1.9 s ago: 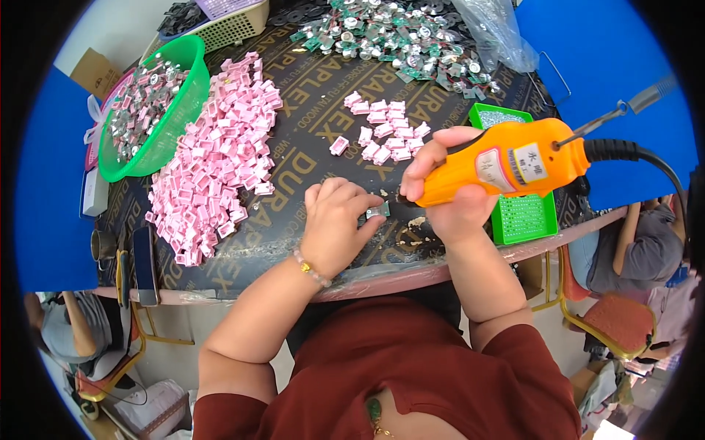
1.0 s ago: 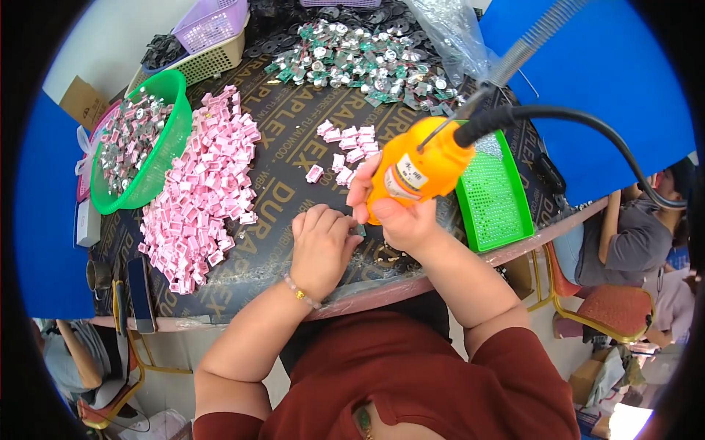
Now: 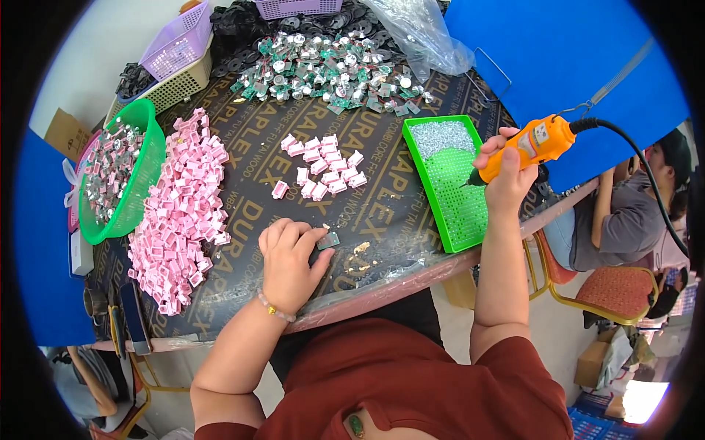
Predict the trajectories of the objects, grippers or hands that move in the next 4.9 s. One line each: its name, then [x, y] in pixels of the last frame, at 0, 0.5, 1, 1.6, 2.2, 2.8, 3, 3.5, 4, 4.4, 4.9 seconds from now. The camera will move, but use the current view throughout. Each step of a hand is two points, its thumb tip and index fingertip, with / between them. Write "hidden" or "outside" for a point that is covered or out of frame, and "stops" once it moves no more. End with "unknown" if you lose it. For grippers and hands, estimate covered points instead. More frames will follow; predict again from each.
orange electric screwdriver: [525, 147] [546, 162] [392, 200] [371, 205] [485, 212] [532, 202] [552, 190] [536, 146] [536, 149] [563, 182] [566, 193]
small green circuit board assembly: [327, 240] [328, 240] [329, 244] [327, 245] [226, 190] hidden hidden hidden hidden hidden hidden
small pink plastic housing: [280, 190] [280, 190] [280, 190] [280, 190] [280, 190] [283, 193] [313, 226] [321, 250] stops
left hand: [326, 254]/[323, 234] [327, 253]/[324, 234] [328, 253]/[325, 238] [330, 251]/[324, 237] [220, 200]/[216, 199] [289, 192]/[279, 191] [312, 231]/[312, 223] [313, 255]/[313, 250] [323, 261]/[316, 251] [334, 110]/[340, 98] [306, 74]/[299, 67]
right hand: [507, 145]/[504, 131] [539, 164]/[527, 135] [362, 241]/[334, 183] [323, 247]/[318, 203] [502, 246]/[445, 168] [540, 222]/[511, 162] [556, 204]/[531, 155] [522, 146]/[514, 129] [520, 148]/[515, 131] [555, 192]/[542, 147] [566, 208]/[545, 158]

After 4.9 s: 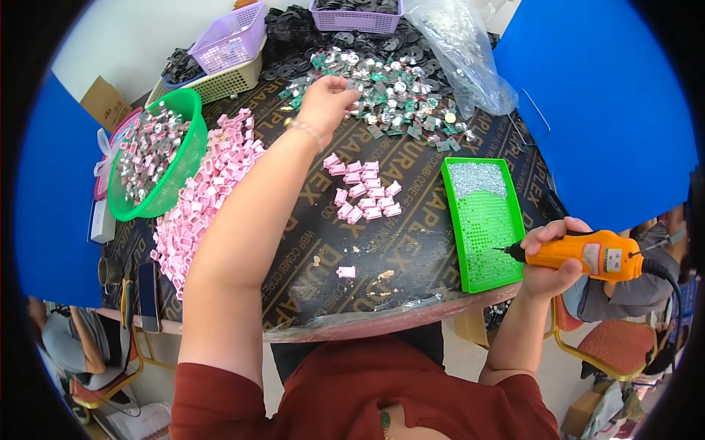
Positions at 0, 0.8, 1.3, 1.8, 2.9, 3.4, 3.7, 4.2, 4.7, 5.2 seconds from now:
orange electric screwdriver: [582, 255] [527, 267] [531, 257] [513, 259] [432, 238] [425, 233] [418, 230] [410, 228] [405, 234] [432, 267]
small green circuit board: [350, 87] [288, 267] [292, 251] [325, 234] [350, 266] [348, 267] [349, 266] [349, 266] [350, 266] hidden
left hand: [358, 97]/[351, 87] [280, 260]/[287, 241] [287, 252]/[294, 241] [318, 244]/[316, 227] [348, 272]/[351, 260] [346, 273]/[349, 262] [346, 271]/[348, 261] [346, 273]/[349, 260] [347, 274]/[345, 260] [356, 280]/[356, 270]
right hand: [579, 270]/[570, 218] [523, 295]/[509, 226] [533, 285]/[512, 216] [515, 288]/[491, 218] [405, 270]/[389, 207] [400, 263]/[383, 201] [391, 261]/[377, 202] [378, 257]/[372, 205] [365, 263]/[362, 215] [423, 304]/[390, 232]

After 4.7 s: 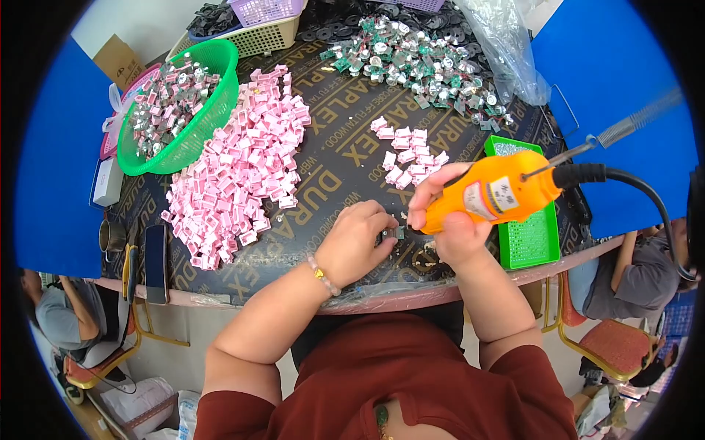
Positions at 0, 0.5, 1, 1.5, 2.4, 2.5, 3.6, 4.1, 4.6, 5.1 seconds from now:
orange electric screwdriver: [487, 195] [527, 224] [530, 220] [532, 225] [482, 185] [483, 183] [592, 201] [606, 212] [515, 208] [481, 215]
left hand: [392, 241]/[392, 227] [404, 247]/[406, 237] [399, 238]/[400, 229] [401, 243]/[400, 232] [396, 242]/[396, 227] [397, 242]/[396, 227] [396, 242]/[399, 221] [395, 239]/[400, 223] [396, 241]/[398, 226] [398, 239]/[395, 229]
right hand: [452, 219]/[436, 174] [523, 259]/[479, 189] [539, 261]/[491, 179] [542, 267]/[497, 186] [449, 213]/[432, 181] [446, 211]/[430, 180] [580, 193]/[578, 182] [601, 213]/[593, 187] [488, 239]/[458, 179] [449, 243]/[428, 195]

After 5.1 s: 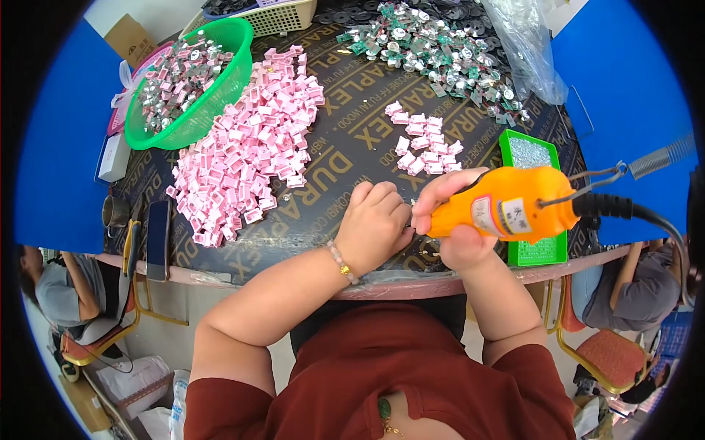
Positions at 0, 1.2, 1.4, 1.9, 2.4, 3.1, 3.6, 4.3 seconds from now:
orange electric screwdriver: [498, 207] [601, 265] [613, 266] [611, 212] [610, 211] [618, 250] [553, 184] [503, 159]
small green circuit board: hidden hidden hidden [376, 5] [410, 141] [392, 168] [398, 209] [401, 209]
small pink plastic housing: [415, 166] [415, 166] [415, 166] [415, 166] [415, 166] [409, 175] [417, 196] [417, 196]
left hand: [408, 228]/[406, 217] [435, 91]/[439, 93] [428, 84]/[429, 83] [375, 0]/[380, 2] [407, 150]/[408, 136] [393, 178]/[396, 164] [394, 218]/[396, 205] [397, 219]/[396, 207]
right hand: [465, 233]/[445, 183] [595, 287]/[586, 231] [608, 284]/[599, 232] [599, 210]/[596, 186] [601, 213]/[596, 186] [613, 264]/[608, 210] [532, 209]/[505, 145] [483, 181]/[458, 133]

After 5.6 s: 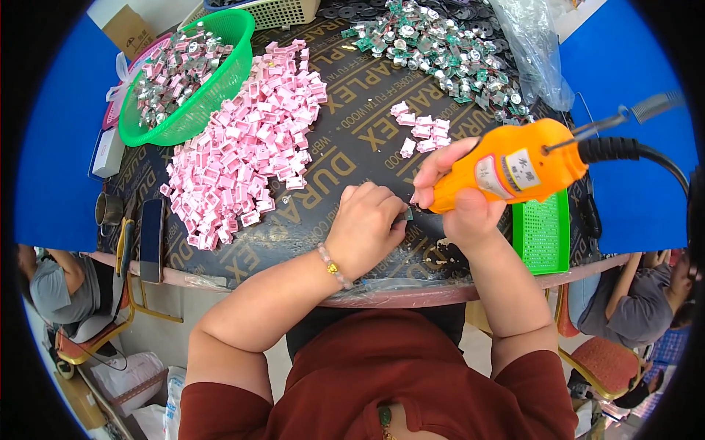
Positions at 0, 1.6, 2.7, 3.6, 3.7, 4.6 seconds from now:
orange electric screwdriver: [503, 169] [623, 219] [522, 219] [538, 225] [541, 227] [502, 211]
small green circuit board: [404, 216] [409, 227] [417, 224] hidden hidden hidden
left hand: [400, 225]/[399, 215] [404, 236]/[409, 220] [411, 234]/[414, 219] [419, 232]/[416, 223] [420, 233]/[418, 218] [412, 232]/[408, 221]
right hand: [467, 196]/[443, 156] [620, 214]/[612, 189] [508, 247]/[479, 181] [551, 256]/[516, 182] [551, 257]/[517, 182] [472, 240]/[454, 191]

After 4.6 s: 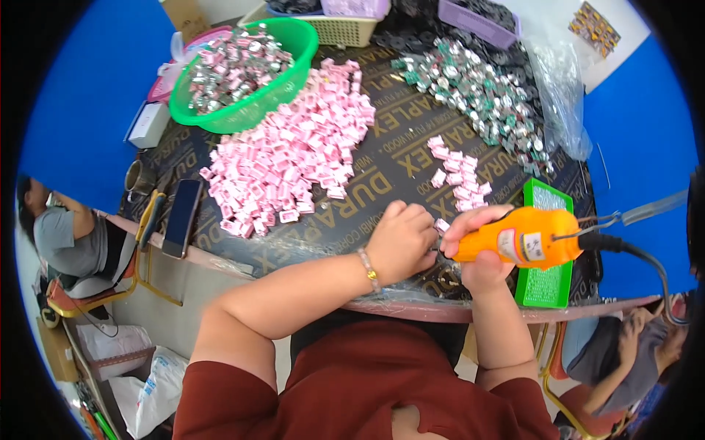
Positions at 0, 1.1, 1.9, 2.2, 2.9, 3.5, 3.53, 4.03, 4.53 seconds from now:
orange electric screwdriver: [513, 239] [593, 296] [618, 240] [614, 240] [614, 294] [576, 240] [575, 239] [566, 243] [569, 247]
small green circuit board: hidden hidden hidden [433, 48] [433, 209] [420, 183] [422, 189] [446, 231] [444, 248]
left hand: [431, 254]/[430, 244] [484, 132]/[484, 129] [463, 85]/[455, 79] [448, 54]/[441, 49] [429, 208]/[440, 195] [421, 196]/[424, 179] [423, 201]/[428, 186] [439, 236]/[449, 224] [439, 254]/[449, 244]
right hand: [487, 257]/[476, 219] [592, 318]/[587, 265] [611, 237]/[607, 220] [604, 234]/[604, 221] [613, 308]/[613, 257] [574, 258]/[551, 204] [573, 257]/[551, 204] [566, 259]/[548, 207] [564, 263]/[553, 213]

